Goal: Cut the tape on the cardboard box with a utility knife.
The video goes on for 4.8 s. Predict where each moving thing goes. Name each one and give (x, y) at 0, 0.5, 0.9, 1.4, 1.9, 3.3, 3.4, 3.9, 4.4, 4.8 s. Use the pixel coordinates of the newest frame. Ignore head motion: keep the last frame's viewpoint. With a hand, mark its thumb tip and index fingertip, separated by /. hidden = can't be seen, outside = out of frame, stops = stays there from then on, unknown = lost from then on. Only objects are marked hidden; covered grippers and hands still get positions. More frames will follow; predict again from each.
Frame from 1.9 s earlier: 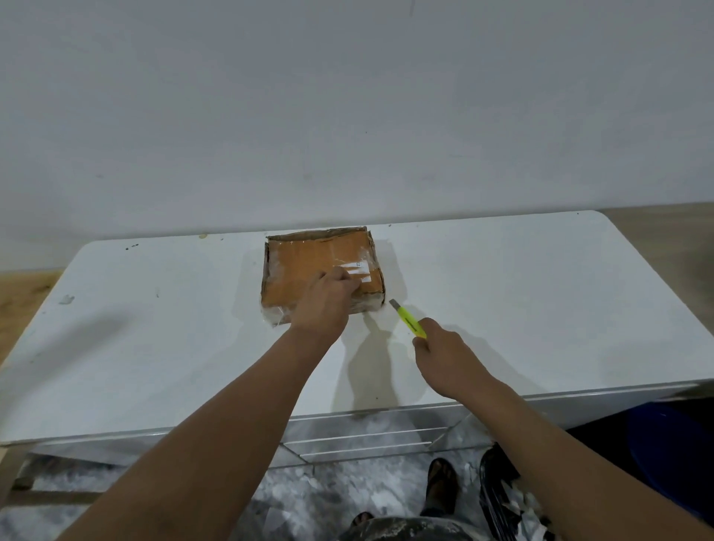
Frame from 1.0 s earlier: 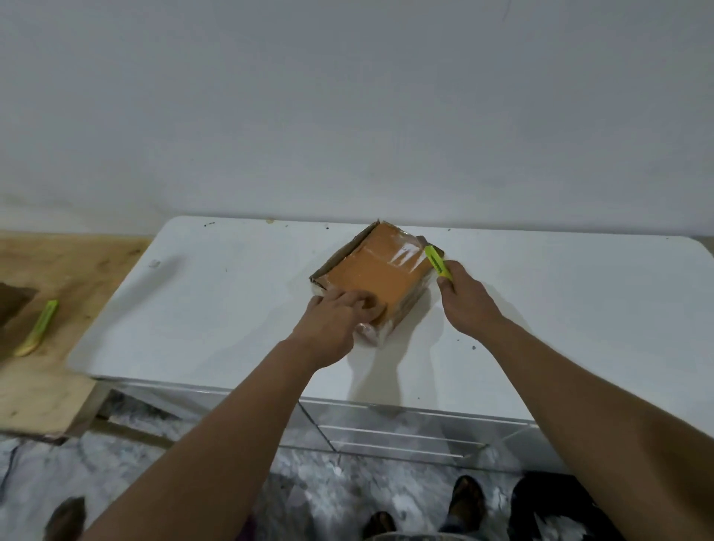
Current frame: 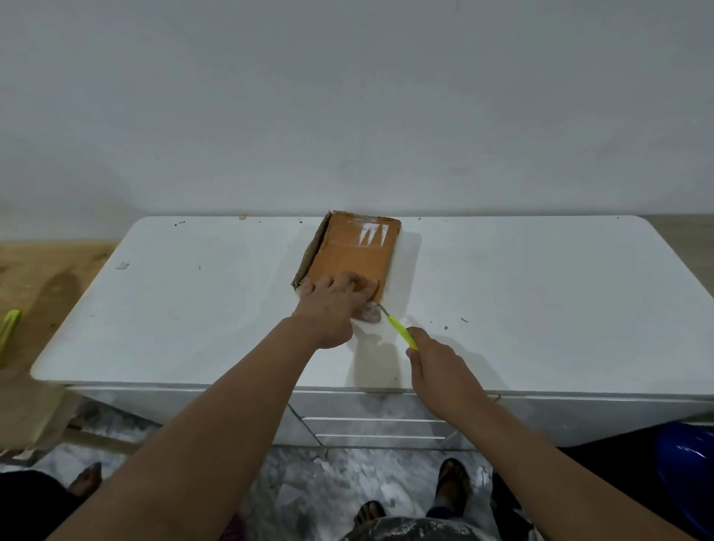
brown cardboard box: (348, 261) (347, 262) (343, 262) (338, 263) (345, 263) (354, 279) (354, 279) (356, 281) stops
yellow-green utility knife: (402, 331) (398, 329) (395, 324) (407, 325) (385, 286) (356, 309) (354, 308) (360, 317) (395, 315) (440, 318)
left hand: (340, 318)/(373, 280) (344, 320)/(373, 279) (348, 319)/(371, 277) (353, 316)/(372, 277) (313, 280)/(316, 266) (313, 290)/(320, 275) (315, 291)/(320, 276) (320, 296)/(331, 280) (330, 298)/(339, 282) (326, 297)/(326, 279)
right hand: (411, 346)/(406, 332) (406, 345)/(406, 337) (408, 353)/(403, 345) (410, 342)/(412, 344) (392, 302)/(383, 287) (367, 312)/(350, 297) (366, 311)/(350, 299) (382, 319)/(365, 314) (416, 313)/(396, 306) (448, 321)/(434, 318)

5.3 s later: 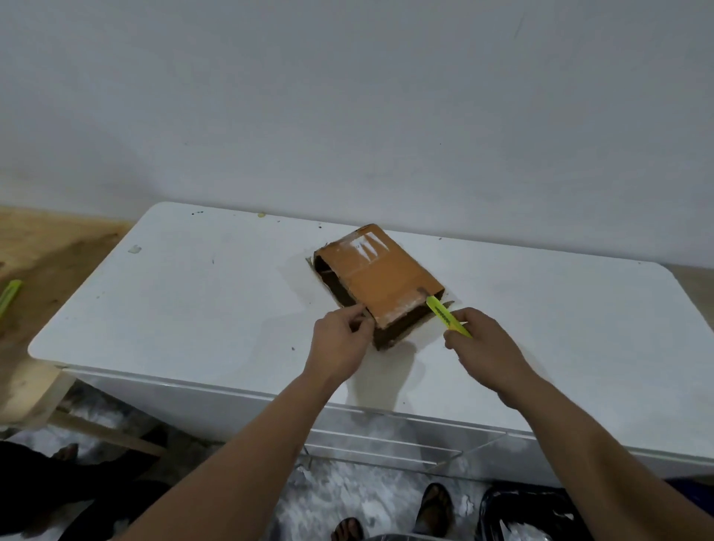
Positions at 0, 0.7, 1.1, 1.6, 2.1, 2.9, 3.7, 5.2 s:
brown cardboard box: (377, 283) (393, 283) (413, 287) (425, 285) (438, 289) (437, 284) (437, 284) (403, 294)
yellow-green utility knife: (448, 318) (432, 304) (458, 301) (463, 274) (441, 282) (435, 311) (428, 306) (505, 315)
left hand: (369, 318)/(380, 305) (379, 303)/(375, 280) (361, 291)/(343, 267) (394, 319)/(401, 316) (393, 309)/(379, 261) (384, 296)/(396, 284) (386, 294)/(397, 284) (368, 292)/(351, 264)
right hand: (449, 331)/(443, 325) (433, 316)/(427, 301) (460, 314)/(456, 299) (475, 290)/(468, 277) (450, 296)/(441, 281) (446, 319)/(434, 301) (452, 317)/(433, 305) (507, 312)/(491, 320)

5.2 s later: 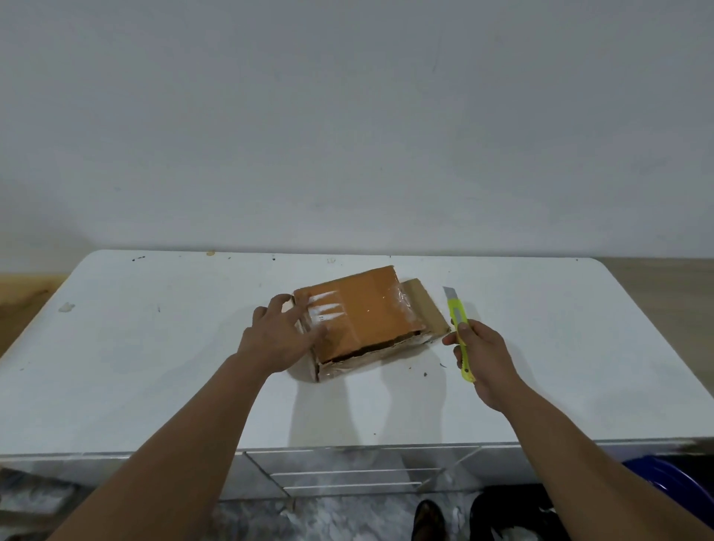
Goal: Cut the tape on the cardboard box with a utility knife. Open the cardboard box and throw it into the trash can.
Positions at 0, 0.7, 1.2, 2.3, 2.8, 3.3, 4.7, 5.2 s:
brown cardboard box: (363, 320) (365, 330) (368, 331) (367, 333) (366, 344) (363, 340) stops
yellow-green utility knife: (460, 332) (466, 341) (467, 343) (473, 339) stops
left hand: (326, 324)/(307, 296) (315, 330)/(294, 290) (299, 342)/(285, 300) (310, 348)/(321, 335) (324, 361)/(314, 312) (326, 346)/(306, 302) (327, 340)/(325, 307) (334, 335)/(322, 303)
right hand: (463, 327)/(449, 336) (468, 345)/(452, 344) (467, 352)/(457, 349) (441, 350)/(429, 330) (416, 362)/(423, 364) (410, 329)/(405, 305) (405, 351)/(397, 328) (396, 344)/(386, 321)

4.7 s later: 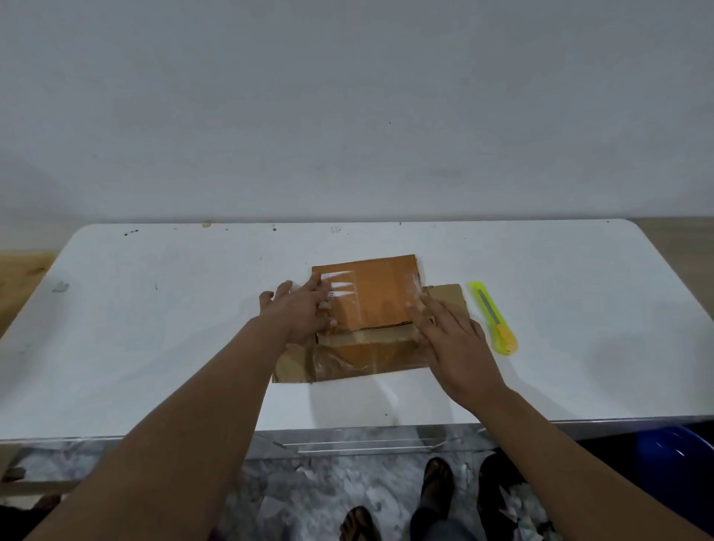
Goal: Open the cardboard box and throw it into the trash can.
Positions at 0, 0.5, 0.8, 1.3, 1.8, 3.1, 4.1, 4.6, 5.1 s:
brown cardboard box: (369, 319) (370, 317) (371, 316) (372, 317) (369, 317) (371, 317) (466, 270) outside outside
left hand: (334, 317)/(331, 281) (341, 312)/(327, 277) (352, 325)/(337, 292) (374, 343)/(379, 302) (375, 343)/(381, 306) (322, 320)/(335, 306) (435, 272)/(410, 238) outside outside
right hand: (419, 330)/(410, 304) (408, 321)/(397, 295) (405, 322)/(398, 294) (415, 335)/(408, 308) (455, 333)/(462, 300) (410, 341)/(395, 322) (501, 319)/(516, 294) outside outside

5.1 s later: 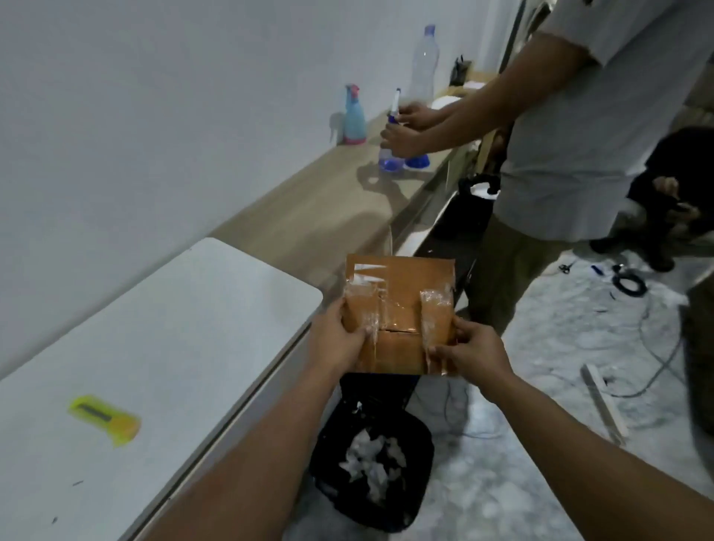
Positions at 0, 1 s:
brown cardboard box: (399, 315) (374, 456)
left hand: (376, 325)/(360, 298) (354, 458)/(354, 454)
right hand: (428, 347)/(444, 315) (392, 471)/(397, 459)

